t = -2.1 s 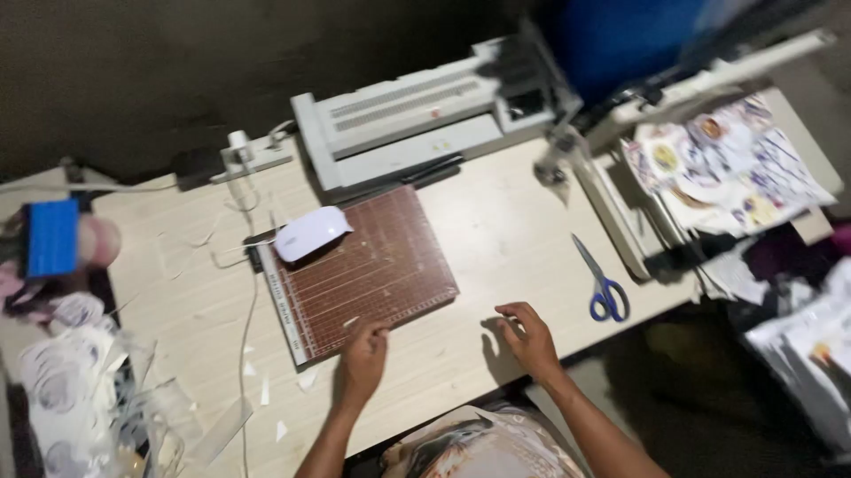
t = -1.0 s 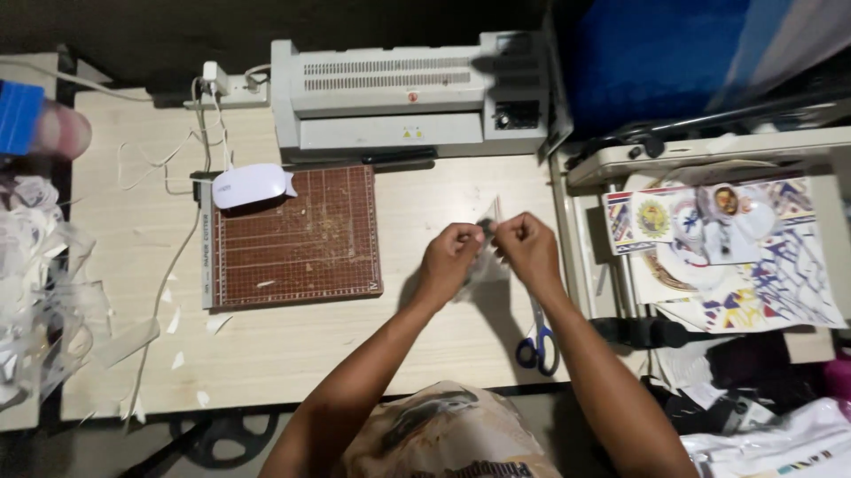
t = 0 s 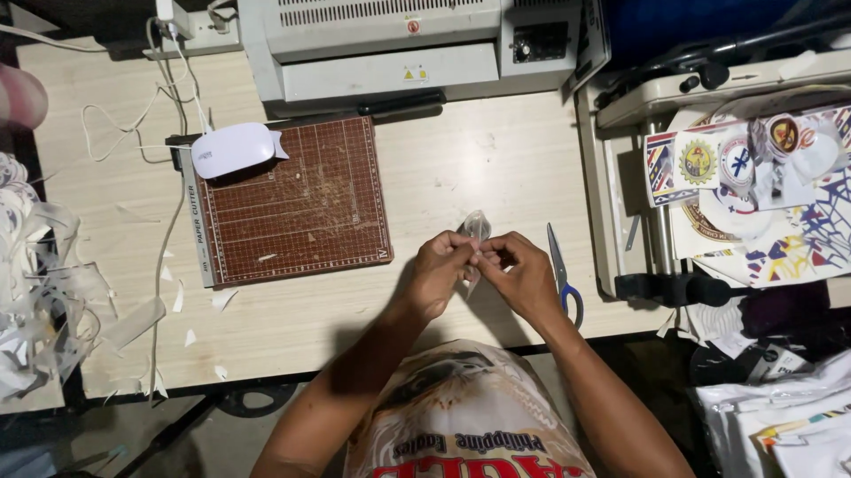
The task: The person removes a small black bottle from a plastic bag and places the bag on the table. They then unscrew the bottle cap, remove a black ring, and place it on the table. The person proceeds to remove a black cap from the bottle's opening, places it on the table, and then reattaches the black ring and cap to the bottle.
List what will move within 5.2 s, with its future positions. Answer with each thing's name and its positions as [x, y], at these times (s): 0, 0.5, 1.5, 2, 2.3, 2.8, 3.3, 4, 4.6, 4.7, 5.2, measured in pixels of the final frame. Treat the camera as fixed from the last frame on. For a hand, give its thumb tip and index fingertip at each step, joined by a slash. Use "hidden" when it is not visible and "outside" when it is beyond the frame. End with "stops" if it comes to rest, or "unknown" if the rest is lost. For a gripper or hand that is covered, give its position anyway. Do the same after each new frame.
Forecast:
clear plastic zip bag: [472, 244] [478, 257] [481, 262] [487, 278] [482, 278] [481, 289] [481, 285] [493, 285] [501, 286] [496, 285] [495, 279]
small black bottle: [473, 230] [477, 242] hidden hidden [518, 248] [506, 230] stops
flat black screw cap: hidden hidden hidden hidden [562, 240] [517, 226] stops
black nozzle cap with white liner: hidden hidden hidden hidden hidden [478, 277] [483, 277] [468, 267] [472, 255] [473, 254] [490, 255]
left hand: [472, 245]/[475, 245] [481, 255]/[482, 260] [483, 286]/[478, 272] [481, 291]/[481, 243] [481, 289]/[473, 248] [480, 306]/[474, 251] [478, 310]/[471, 253] [453, 272]/[474, 276] [466, 286]/[471, 273] [464, 285]/[462, 263] [465, 294]/[476, 262]
right hand: [476, 260]/[482, 251] [495, 261]/[487, 261] [490, 280]/[493, 263] [488, 280]/[492, 264] [543, 258]/[556, 223] [510, 237]/[520, 216] [496, 297]/[492, 281] [498, 284]/[489, 282] [499, 278]/[492, 263] [492, 281]/[488, 267] [497, 280]/[498, 246]

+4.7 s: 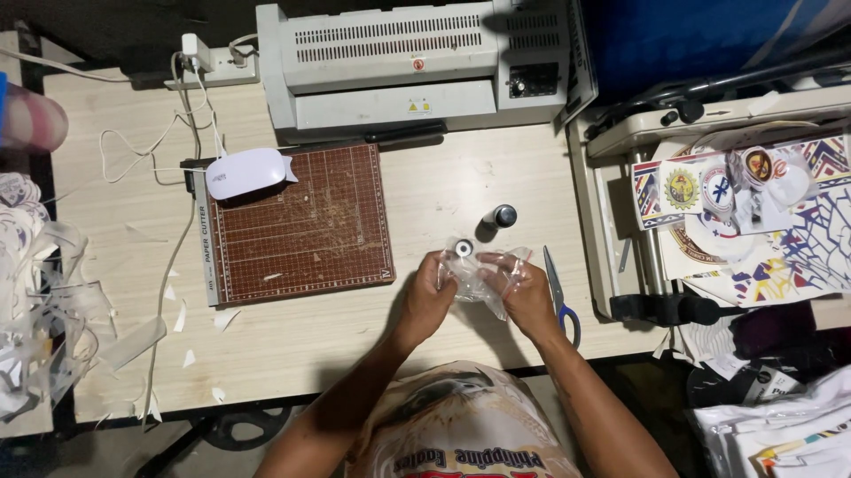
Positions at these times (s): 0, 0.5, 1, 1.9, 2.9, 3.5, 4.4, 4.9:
clear plastic zip bag: [484, 278] [483, 271] [449, 231] [454, 170] stops
black nozzle cap with white liner: [463, 248] [480, 249] [521, 262] [499, 306] [502, 302] [506, 294] [518, 294] [523, 279]
small black nozzle tip cover: hidden hidden [511, 255] hidden [480, 306] [486, 297] [476, 295] [461, 279]
left hand: [455, 279]/[452, 257] [455, 288]/[466, 256] [416, 245]/[423, 239] [477, 298]/[494, 288] [486, 319]/[494, 294] [493, 310]/[492, 289] [486, 312]/[467, 310] [468, 293]/[470, 271]
right hand: [482, 274]/[478, 261] [487, 273]/[487, 240] [505, 271]/[524, 248] [490, 319]/[501, 285] [504, 314]/[484, 282] [513, 308]/[492, 280] [512, 310]/[510, 283] [525, 294]/[516, 261]

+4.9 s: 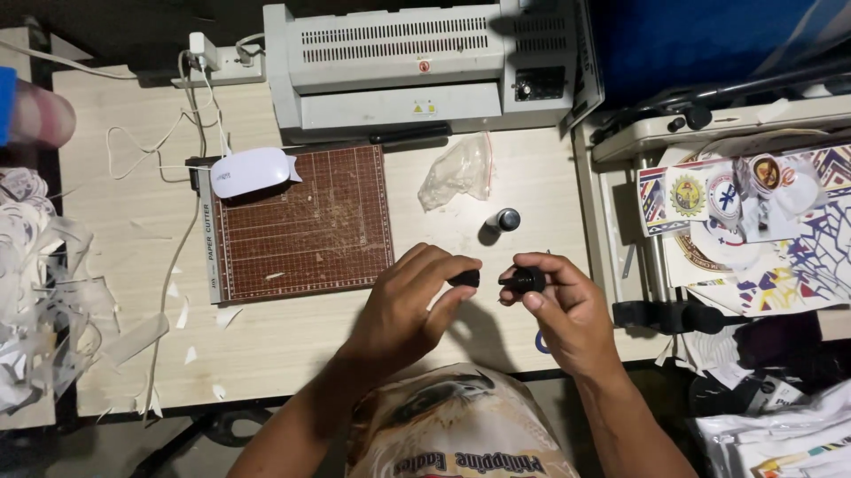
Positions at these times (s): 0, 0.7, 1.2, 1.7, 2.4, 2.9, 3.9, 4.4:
small black bottle: [499, 223] [499, 223] [499, 223] [499, 223] [499, 223] [499, 223] [486, 275] [472, 278]
flat black screw cap: [509, 219] [509, 219] [509, 219] [509, 219] [509, 219] [509, 219] [505, 250] [503, 267]
black nozzle cap with white liner: [527, 280] [515, 284] [514, 289] [510, 291] [495, 290] [449, 273] [469, 261] [455, 256]
small black nozzle tip cover: [464, 279] [472, 286] [481, 289] [487, 296] [476, 290] hidden hidden hidden
left hand: [470, 293]/[473, 271] [474, 299]/[480, 277] [480, 306]/[488, 277] [487, 314]/[492, 282] [480, 313]/[489, 281] [448, 289]/[454, 272] [507, 287]/[473, 247] [499, 292]/[465, 246]
right hand: [528, 295]/[519, 262] [528, 295]/[501, 262] [507, 311]/[507, 271] [504, 311]/[509, 277] [487, 310]/[491, 276] [494, 246]/[526, 201] [499, 247]/[527, 266] [499, 290]/[493, 249]

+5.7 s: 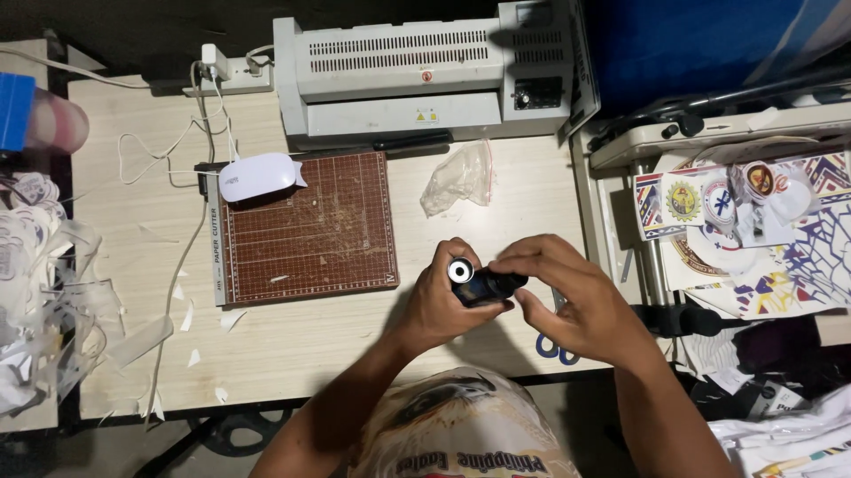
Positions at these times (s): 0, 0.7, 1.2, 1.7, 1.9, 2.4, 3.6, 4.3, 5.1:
small black bottle: [479, 288] [483, 289] [490, 288] [481, 270] [479, 273] [481, 266] [486, 293] [484, 265] [486, 261]
flat black screw cap: [507, 281] [516, 284] [536, 254] [500, 239] stops
black nozzle cap with white liner: [460, 271] [461, 280] [457, 278] [449, 266] [447, 263] [450, 267] [461, 278] [466, 288] [476, 287]
left hand: [507, 311]/[471, 259] [509, 314]/[476, 266] [508, 314]/[477, 268] [500, 300]/[470, 260] [494, 294]/[468, 258] [491, 284]/[460, 251] [498, 318]/[475, 269] [495, 276]/[472, 262] [484, 273]/[478, 258]
right hand: [514, 302]/[496, 270] [514, 306]/[505, 274] [553, 260]/[542, 237] [497, 240]/[506, 233] [495, 247]/[504, 240] [510, 262]/[502, 245] [506, 309]/[498, 279] [511, 275]/[511, 256] [514, 264]/[524, 259]

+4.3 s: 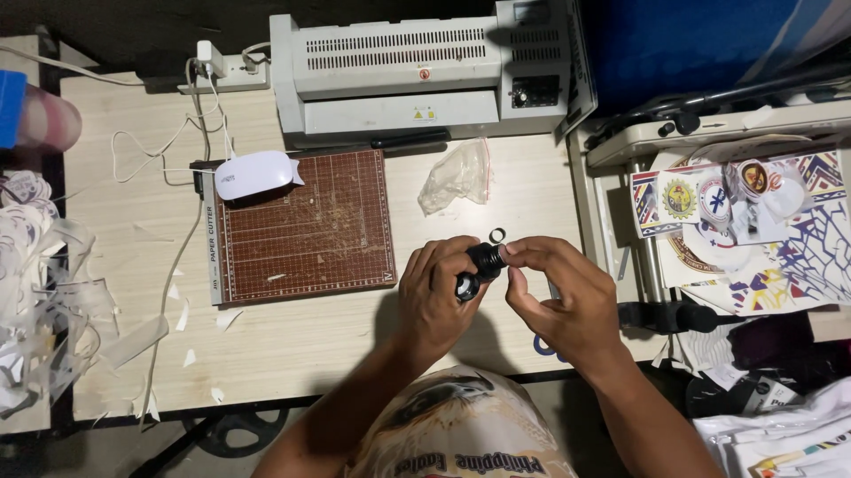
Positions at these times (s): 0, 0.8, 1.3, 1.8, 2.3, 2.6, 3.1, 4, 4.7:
small black bottle: [483, 262] [485, 258] [485, 258] [486, 259] [489, 261] [499, 253] [509, 257] [510, 264] [506, 270]
black nozzle cap with white liner: [464, 285] [474, 284] [473, 283] [472, 282] [462, 271] [469, 269] [452, 254] hidden hidden
left hand: [493, 274]/[471, 260] [483, 271]/[477, 256] [482, 274]/[476, 256] [491, 276]/[476, 258] [500, 281]/[469, 253] [495, 284]/[472, 248] [451, 264]/[448, 239] [474, 255]/[471, 241] [481, 268]/[478, 258]
right hand: [509, 272]/[509, 254] [512, 261]/[522, 257] [512, 263]/[519, 257] [511, 265]/[521, 260] [505, 270]/[503, 231] [492, 274]/[496, 232] [508, 262]/[519, 231] [496, 278]/[501, 240] [484, 287]/[493, 239]

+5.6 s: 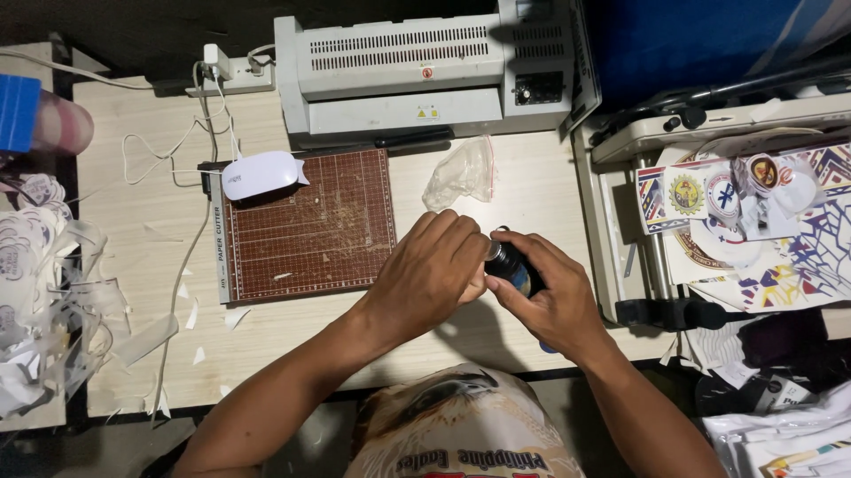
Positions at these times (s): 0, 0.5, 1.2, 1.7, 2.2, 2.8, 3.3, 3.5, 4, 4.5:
small black bottle: [509, 267] [519, 269] stops
left hand: [482, 266]/[478, 252] [490, 271]/[494, 259] [488, 270]/[488, 255] [493, 272]/[488, 252] [493, 268]/[493, 262] [493, 273]/[492, 261] [495, 270]/[498, 263] [492, 271]/[498, 264] [497, 276]/[495, 262] [495, 276]/[496, 254]
right hand: [487, 285]/[494, 238] [500, 287]/[501, 241] [496, 288]/[503, 236] [497, 285]/[508, 231] [508, 290]/[514, 237] [498, 289]/[512, 234] stops

